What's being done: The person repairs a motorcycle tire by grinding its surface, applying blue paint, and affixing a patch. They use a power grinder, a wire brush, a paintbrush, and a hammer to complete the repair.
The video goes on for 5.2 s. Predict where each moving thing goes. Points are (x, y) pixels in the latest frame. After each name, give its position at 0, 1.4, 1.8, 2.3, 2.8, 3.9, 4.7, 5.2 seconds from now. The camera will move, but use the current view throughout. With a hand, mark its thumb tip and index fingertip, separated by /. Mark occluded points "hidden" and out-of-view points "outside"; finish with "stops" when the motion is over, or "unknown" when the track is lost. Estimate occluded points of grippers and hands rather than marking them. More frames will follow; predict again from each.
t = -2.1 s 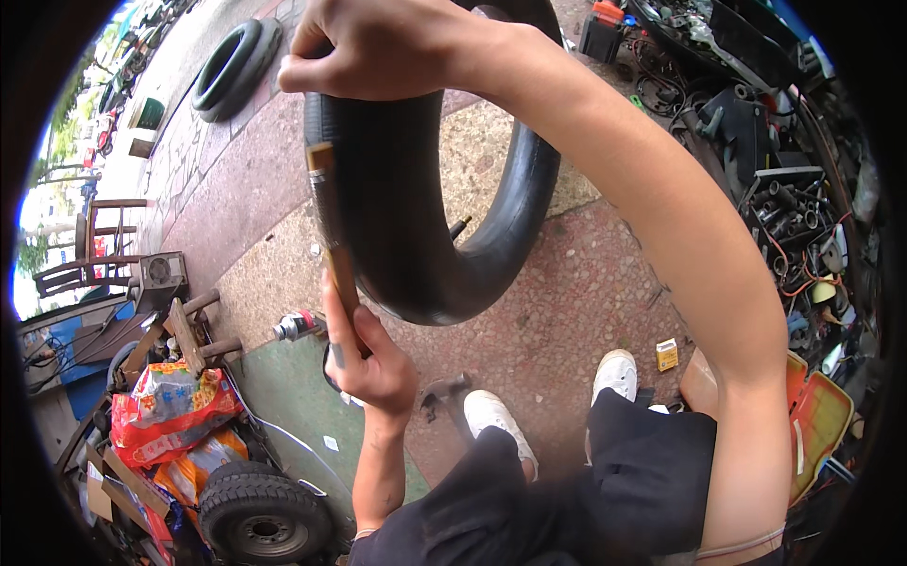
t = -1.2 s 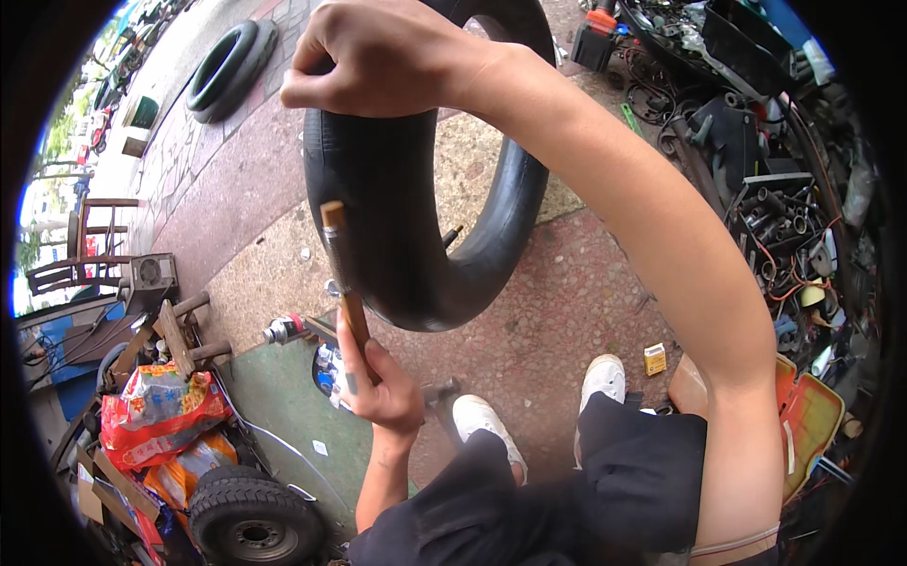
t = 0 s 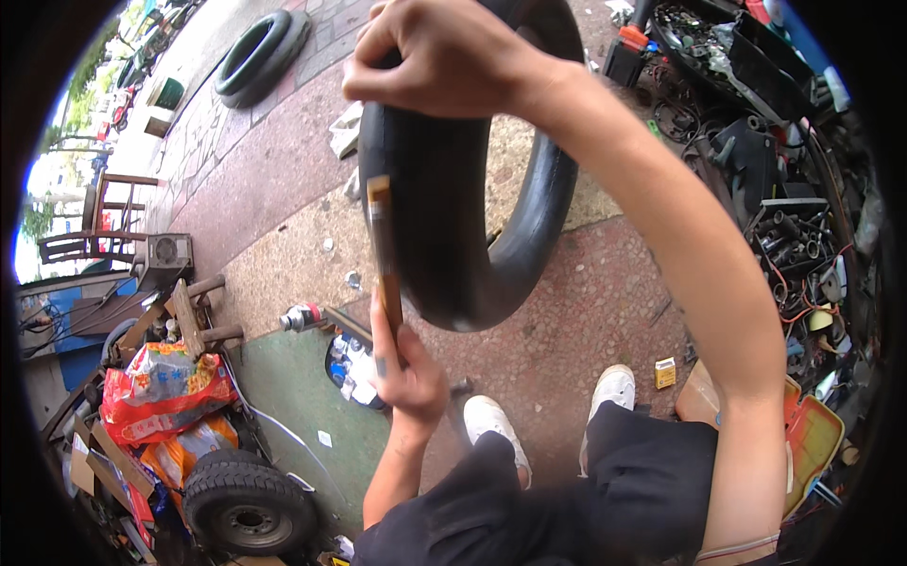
black rubber inner tube: (461, 181) (463, 194) (468, 184) (476, 181) (497, 202) (530, 211) hidden hidden
wooden-handled rasp: (387, 269) (367, 241) (391, 286) (408, 321) (430, 306) (423, 314) stops
metal can cap with blue brush: (286, 323) (286, 323) (286, 323) (286, 323) (286, 323) (286, 323) (280, 323) (263, 333)
left hand: (383, 324)/(352, 293) (381, 308)/(348, 271) (397, 325)/(366, 293) (428, 353)/(408, 331) (439, 324)/(425, 306) (282, 340)/(271, 337) (277, 315)/(270, 318) (254, 328)/(247, 331)
right hand: (338, 88)/(391, 85) (345, 89)/(399, 87) (357, 88)/(412, 86) (436, 60)/(459, 89) (478, 45)/(493, 82) (590, 28)/(563, 51) unknown

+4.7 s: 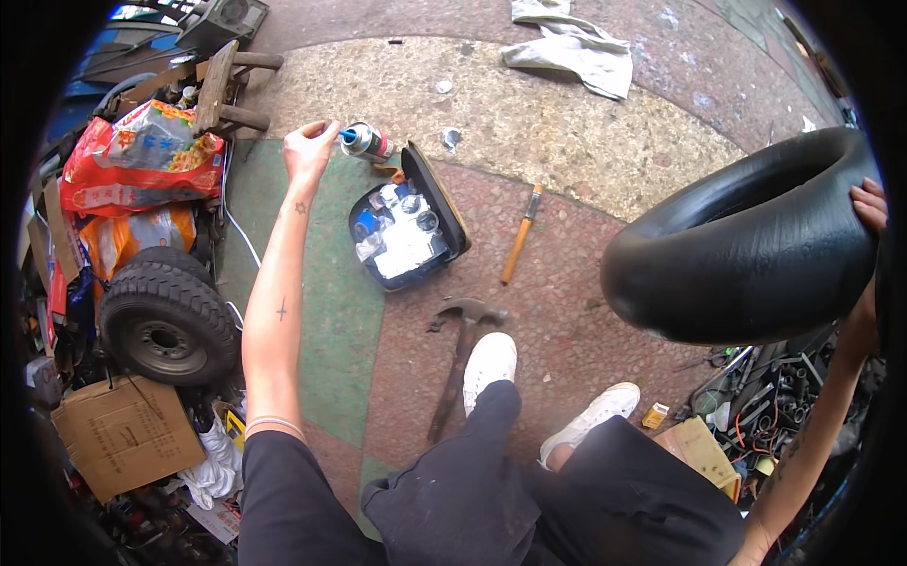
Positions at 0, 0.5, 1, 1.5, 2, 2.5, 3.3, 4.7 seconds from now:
black rubber inner tube: hidden hidden (762, 244) (819, 234) (825, 236) (823, 228) (817, 228) (815, 228)
metal can cap with blue brush: (337, 133) (312, 132) (301, 128) (596, 122) (739, 270) (771, 276) (773, 281) (790, 290)
left hand: (337, 123)/(322, 123) (301, 122)/(288, 123) (272, 131)/(273, 135) (407, 137)/(450, 87) (657, 339)/(658, 253) (694, 320)/(749, 319) (692, 321)/(755, 335) (692, 349)/(776, 369)

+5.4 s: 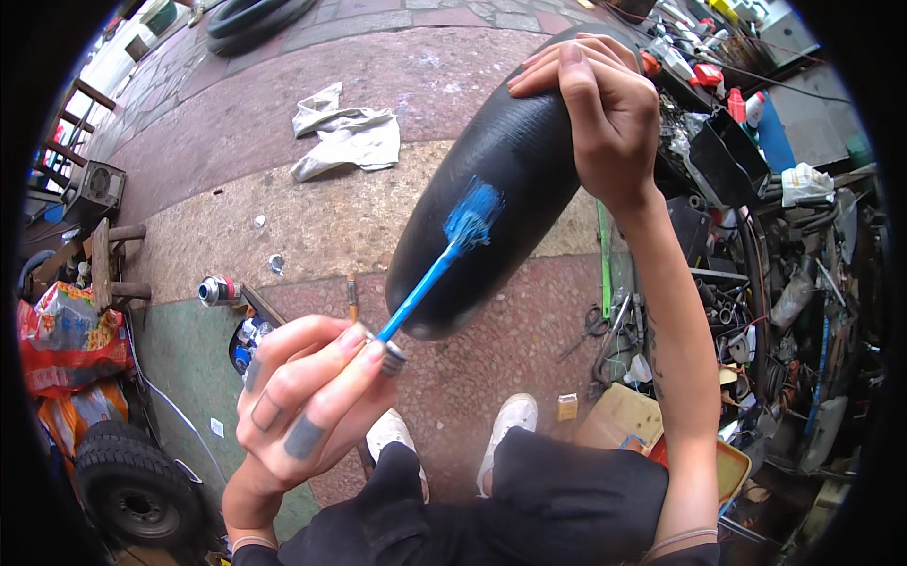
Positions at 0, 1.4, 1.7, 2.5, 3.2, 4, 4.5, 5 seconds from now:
black rubber inner tube: (499, 191) (488, 190) (479, 186) stops
metal can cap with blue brush: (428, 283) (428, 286) (421, 285) (402, 326) (388, 309) (420, 279) (426, 263) (424, 267)
left hand: (371, 369)/(371, 363) (360, 348)/(368, 332) (360, 347)/(363, 334) (334, 367)/(353, 363) (305, 357)/(326, 354) (348, 329)/(362, 335) (351, 314)/(366, 321) (346, 315)/(361, 324)
right hand: (564, 50)/(526, 87) (538, 55)/(517, 97) (527, 54)/(508, 94) (537, 47)/(510, 88) (541, 46)/(511, 86) (545, 50)/(513, 89) (547, 49)/(517, 87) (535, 53)/(508, 91)

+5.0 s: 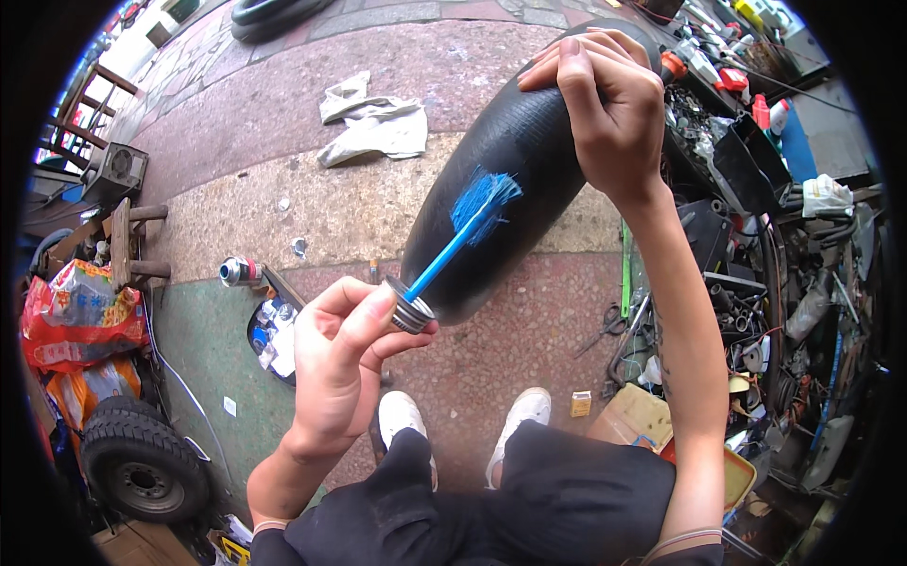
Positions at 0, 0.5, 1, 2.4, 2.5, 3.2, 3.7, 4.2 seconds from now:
black rubber inner tube: (510, 175) (516, 173) (510, 181) (512, 186) (514, 186) (512, 185) (522, 202) (511, 214)
metal can cap with blue brush: (453, 250) (454, 237) (444, 232) (462, 262) (424, 302) (426, 323) (268, 301) (190, 298)
left hand: (374, 294)/(387, 304) (363, 278)/(384, 293) (343, 281)/(371, 291) (375, 304)/(390, 310) (346, 333)/(359, 335) (353, 353)/(362, 358) (247, 362)/(255, 335) (179, 310)/(170, 305)
right hand: (569, 47)/(541, 83) (580, 41)/(548, 79) (578, 49)/(550, 85) (595, 47)/(559, 82) (592, 43)/(556, 80) (587, 41)/(549, 78) (630, 71)/(582, 105) (633, 89)/(585, 100)

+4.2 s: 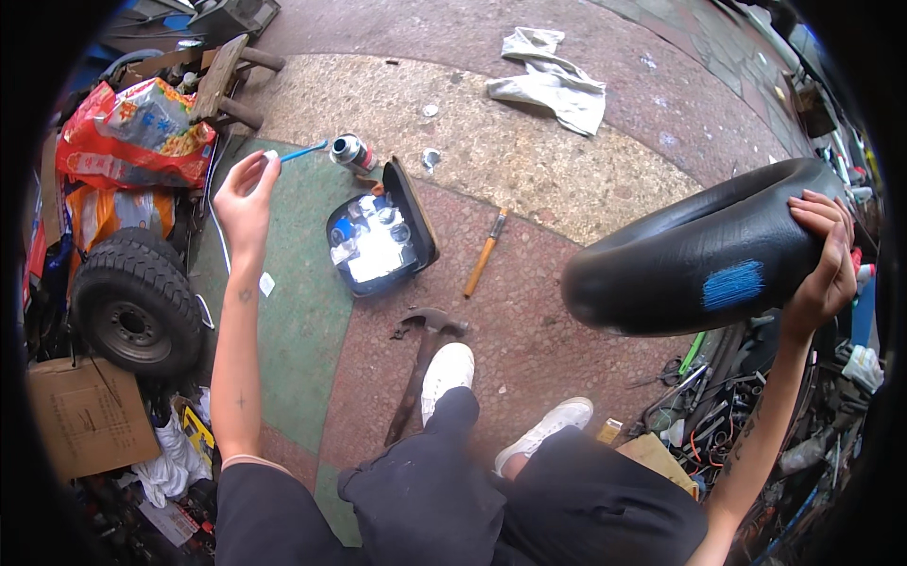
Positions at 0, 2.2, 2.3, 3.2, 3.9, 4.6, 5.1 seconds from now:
black rubber inner tube: (706, 252) hidden hidden (682, 193) (687, 189) (671, 180) (639, 265)
metal can cap with blue brush: (296, 154) (336, 143) stops
left hand: (272, 162)/(261, 153) (492, 348)/(465, 274) (543, 345)/(507, 232) (604, 291)/(553, 200) (640, 309)/(581, 229) (642, 300)/(586, 225) (599, 304)/(578, 274)

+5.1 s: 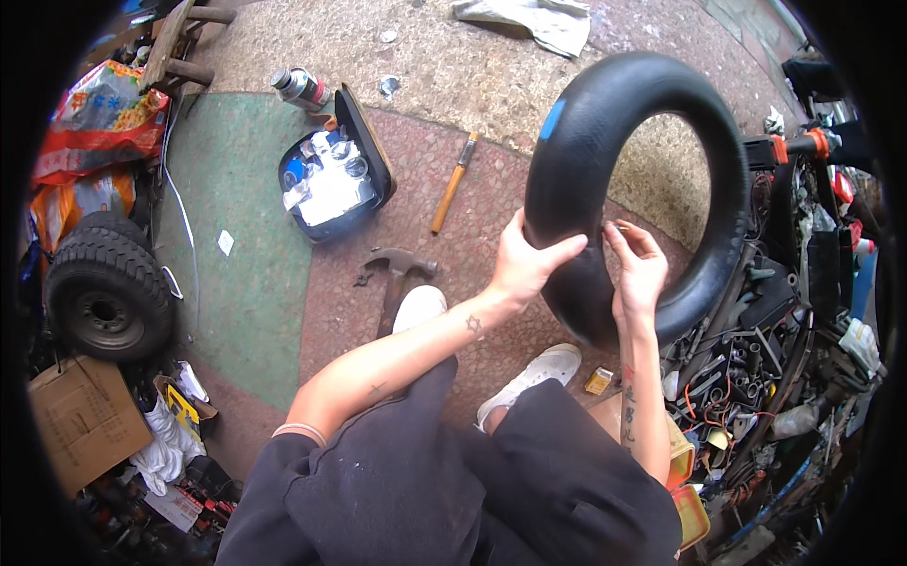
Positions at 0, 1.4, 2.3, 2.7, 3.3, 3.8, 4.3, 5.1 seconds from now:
black rubber inner tube: (635, 198) (598, 199) (611, 197) (619, 213) stops
left hand: (588, 240)/(564, 206) (579, 266)/(579, 252) (560, 236)/(578, 188) (565, 238)/(584, 206) (567, 231)/(569, 224) (561, 230)/(561, 226) stops
right hand: (610, 230)/(617, 219) (598, 272)/(596, 253) (610, 223)/(604, 229) (590, 223)/(584, 226) (577, 223)/(577, 227) (572, 223)/(564, 233) (578, 236)/(570, 228) (579, 235)/(581, 240)

